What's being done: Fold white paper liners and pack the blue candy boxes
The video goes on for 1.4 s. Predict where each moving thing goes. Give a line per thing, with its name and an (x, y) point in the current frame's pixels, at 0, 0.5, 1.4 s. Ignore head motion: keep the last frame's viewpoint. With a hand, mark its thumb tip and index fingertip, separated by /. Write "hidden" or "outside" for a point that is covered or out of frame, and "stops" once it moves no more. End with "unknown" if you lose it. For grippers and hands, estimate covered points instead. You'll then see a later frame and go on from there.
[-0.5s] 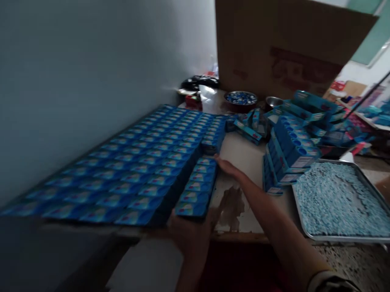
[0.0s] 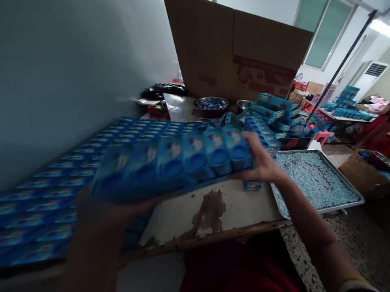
tray of blue candy boxes: (177, 164) (272, 121) (255, 122)
empty teal cardboard tray: (275, 102) (278, 103) (283, 104)
right hand: (232, 180)/(235, 136) (261, 134)/(293, 116) (290, 115)/(295, 99)

